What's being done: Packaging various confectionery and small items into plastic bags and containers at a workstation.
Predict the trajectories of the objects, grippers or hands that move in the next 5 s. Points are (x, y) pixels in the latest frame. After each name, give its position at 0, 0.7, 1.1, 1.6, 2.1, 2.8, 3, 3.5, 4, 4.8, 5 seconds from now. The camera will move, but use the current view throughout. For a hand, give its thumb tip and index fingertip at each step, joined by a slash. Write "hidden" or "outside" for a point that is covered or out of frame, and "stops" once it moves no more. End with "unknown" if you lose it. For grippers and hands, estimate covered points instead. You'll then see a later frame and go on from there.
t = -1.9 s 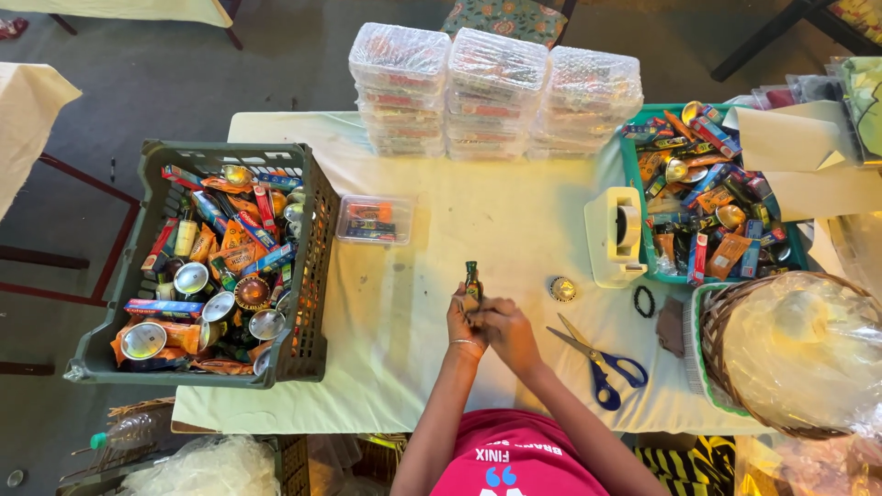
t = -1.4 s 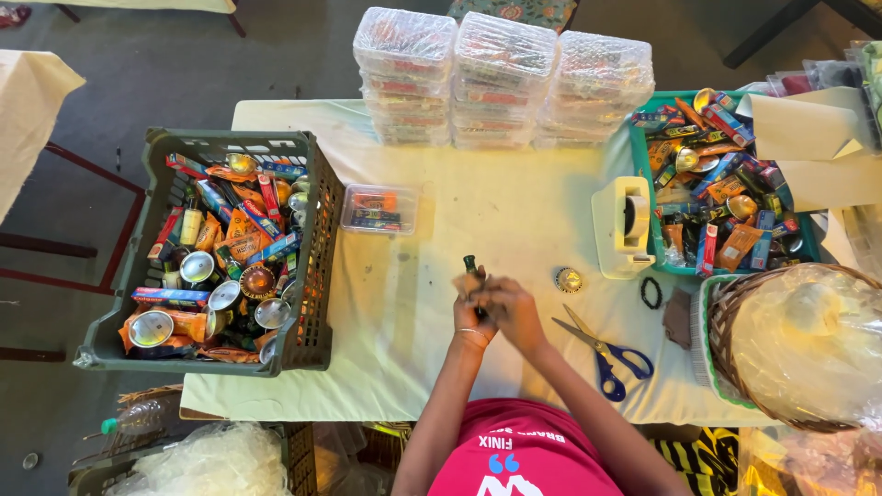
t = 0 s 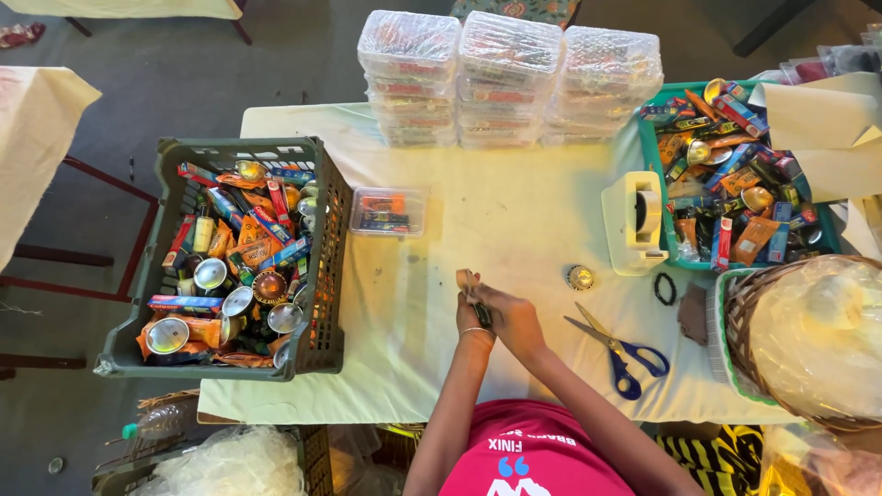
small dark green bottle: (480, 307) (482, 308) (509, 295) (495, 287) (488, 283) (509, 305) (500, 298) (482, 284) (512, 312) (514, 298) (530, 287)
brown wiping cloth: (469, 282) (470, 276) (522, 270) (498, 270) (493, 289) (501, 300) (504, 304) (510, 313) (502, 289) (507, 288) (518, 273)
left hand: (461, 288)/(476, 275) (470, 282)/(484, 274) (492, 271)/(508, 267) (478, 276)/(486, 262) (480, 278)/(495, 262) (500, 280)/(511, 272) (474, 278)/(486, 260) (471, 277)/(479, 265) (512, 300)/(519, 290) (506, 287)/(511, 272) (534, 311)/(519, 272)
right hand: (490, 302)/(477, 290) (494, 311)/(478, 294) (528, 269)/(528, 262) (526, 295)/(514, 290) (488, 297)/(484, 263) (483, 254)/(484, 216) (471, 282)/(474, 245) (502, 295)/(487, 265) (497, 244)/(495, 238) (498, 260)/(501, 244) (507, 256)/(503, 246)

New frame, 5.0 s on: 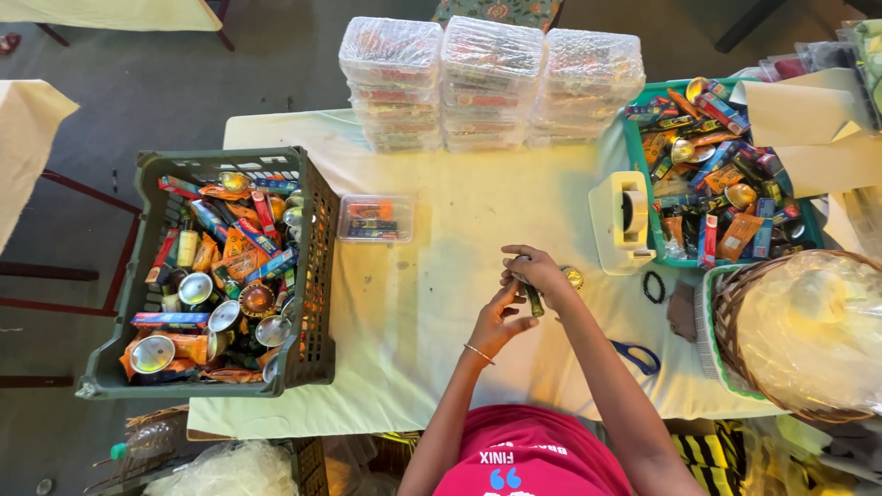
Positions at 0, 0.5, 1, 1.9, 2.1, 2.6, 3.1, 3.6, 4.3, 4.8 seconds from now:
small dark green bottle: (529, 293) (503, 290) (497, 287) (541, 312) (541, 308) (524, 291) (514, 303) (508, 315) (512, 312) (518, 310)
brown wiping cloth: (517, 280) (506, 287) (504, 291) (528, 301) (535, 311) (540, 321) (521, 309) (511, 313) (522, 306) (521, 316)
left hand: (533, 318)/(518, 278) (531, 326)/(491, 285) (529, 319)/(477, 267) (557, 339)/(520, 296) (559, 341)/(523, 301) (555, 323)/(501, 289) (528, 305)/(501, 287) (511, 315)/(501, 307) (522, 317)/(512, 313) (514, 298)/(520, 289)
right hand: (505, 263)/(502, 253) (494, 279)/(491, 282) (489, 296)/(497, 282) (516, 296)/(495, 272) (529, 296)/(499, 271) (534, 292)/(510, 277) (527, 283)/(518, 288) (511, 284)/(501, 295) (520, 287)/(514, 296) (526, 284)/(511, 293)

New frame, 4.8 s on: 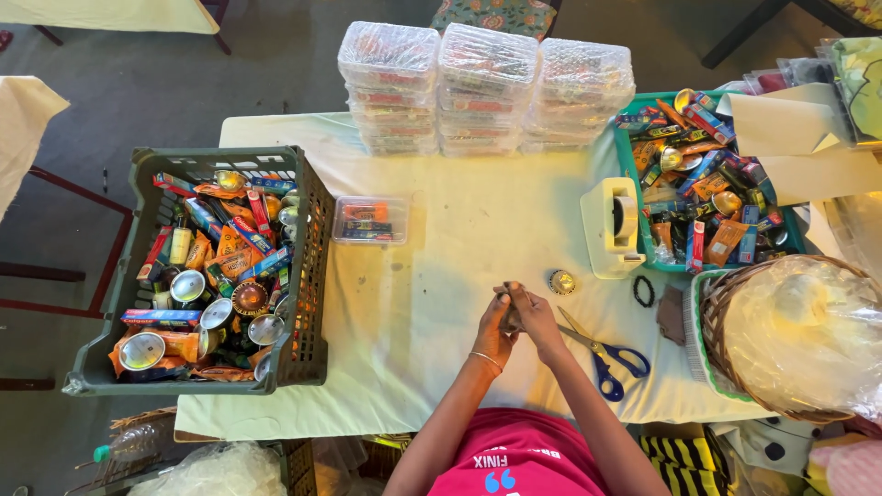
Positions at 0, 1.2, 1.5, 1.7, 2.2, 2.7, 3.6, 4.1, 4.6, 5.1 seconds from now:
small dark green bottle: (507, 310) (495, 302) (508, 301) (512, 296) (508, 292) (506, 287) (528, 307) stops
brown wiping cloth: (510, 316) (503, 324) (519, 303) (539, 301) (553, 291) (521, 305) (542, 317) (536, 329) (545, 327) (536, 329)
left hand: (503, 298)/(510, 290) (491, 295)/(525, 286) (501, 301)/(523, 290) (490, 302)/(522, 280) (509, 303)/(509, 271) (538, 329)/(523, 295) (561, 354)/(520, 283) (555, 357)/(529, 292) (556, 350)/(519, 286) (547, 335)/(539, 291)
right hand: (515, 284)/(500, 293) (499, 313)/(489, 282) (527, 285)/(525, 275) (573, 271)/(564, 274) (561, 268)/(569, 250) (543, 284)/(540, 266) (523, 301)/(518, 274) (519, 309)/(519, 309) (531, 295)/(527, 306) (528, 302)/(536, 298)

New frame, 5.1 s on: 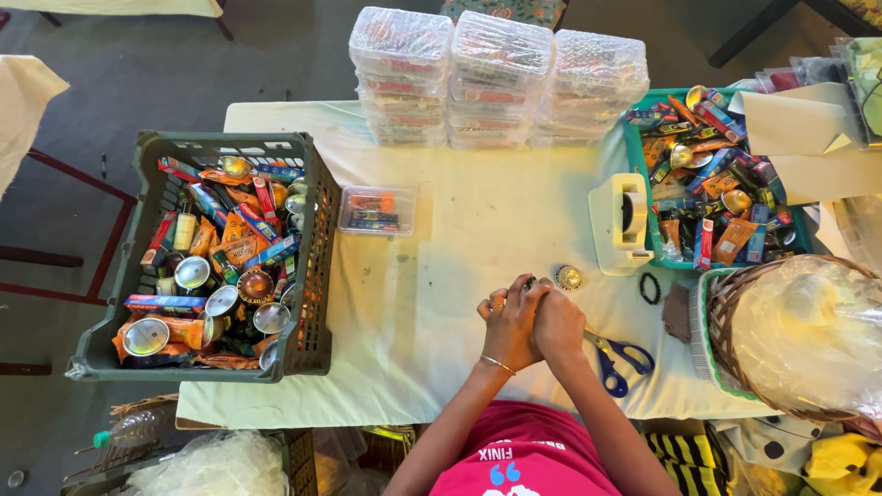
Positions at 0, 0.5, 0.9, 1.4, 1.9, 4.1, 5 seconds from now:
small dark green bottle: (533, 298) (543, 296) (528, 286) (534, 287) (520, 285) hidden (498, 281)
brown wiping cloth: (540, 324) (555, 332) (538, 319) (543, 317) (517, 314) (498, 314) (485, 284)
left hand: (551, 331)/(545, 285) (574, 352)/(538, 289) (561, 331)/(512, 274) (566, 334)/(519, 266) (536, 316)/(529, 296) (480, 289)/(487, 282) (502, 290)/(469, 275)
right hand: (533, 297)/(540, 293) (539, 286)/(515, 296) (537, 291)/(532, 302) (543, 296)/(531, 291) (523, 284)/(509, 285) (508, 280)/(499, 274) (516, 284)/(515, 274)

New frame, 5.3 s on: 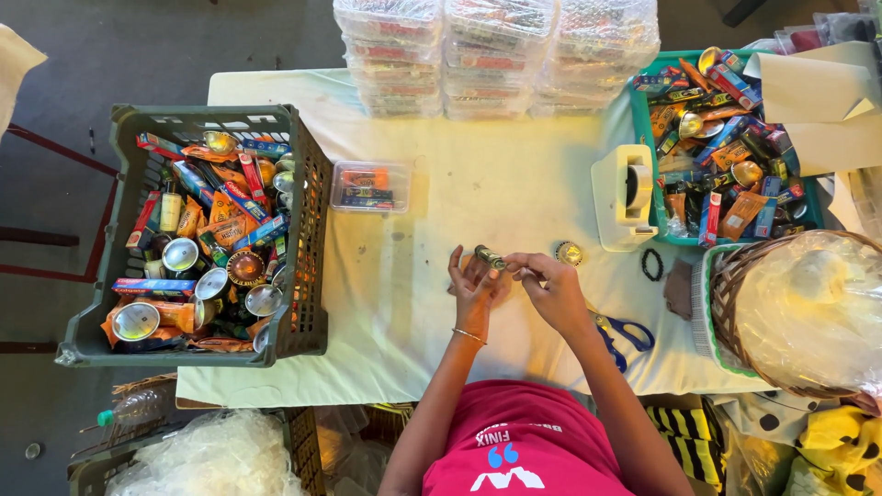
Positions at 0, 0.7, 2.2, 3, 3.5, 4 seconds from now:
small dark green bottle: (489, 259) (455, 267) (502, 279) stops
brown wiping cloth: (482, 280) (492, 285) (503, 266) stops
left hand: (493, 272)/(462, 247) (460, 269)/(441, 260) (511, 287)/(476, 264) (510, 290)/(477, 272) stops
right hand: (527, 275)/(509, 258) (507, 293)/(508, 287) (522, 284)/(515, 271) (516, 288)/(519, 277) stops

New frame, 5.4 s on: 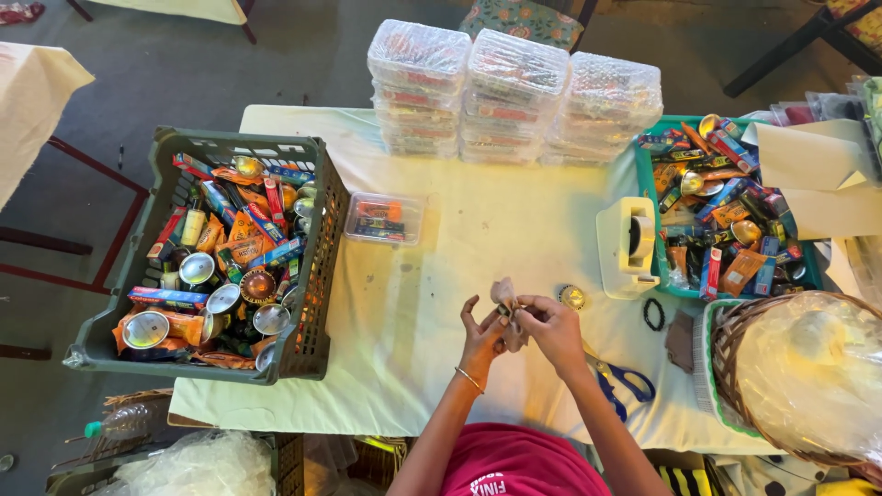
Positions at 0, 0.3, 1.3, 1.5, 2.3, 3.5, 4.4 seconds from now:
small dark green bottle: (503, 313) (489, 309) (491, 321) (486, 320) (483, 342) (535, 353) (502, 308)
brown wiping cloth: (507, 310) (517, 300) (500, 328) (497, 330) (488, 348) (528, 355) (513, 326)
left hand: (503, 317)/(476, 298) (480, 314)/(468, 295) (477, 323)/(484, 303) (467, 321)/(478, 303) (476, 338)/(492, 325) (549, 379)/(528, 311) (530, 335)/(482, 286)
right hand: (519, 312)/(515, 304) (539, 302)/(536, 287) (500, 331)/(500, 304) (499, 327)/(499, 301) (484, 348)/(480, 322) (525, 329)/(526, 329) (519, 322)/(506, 302)

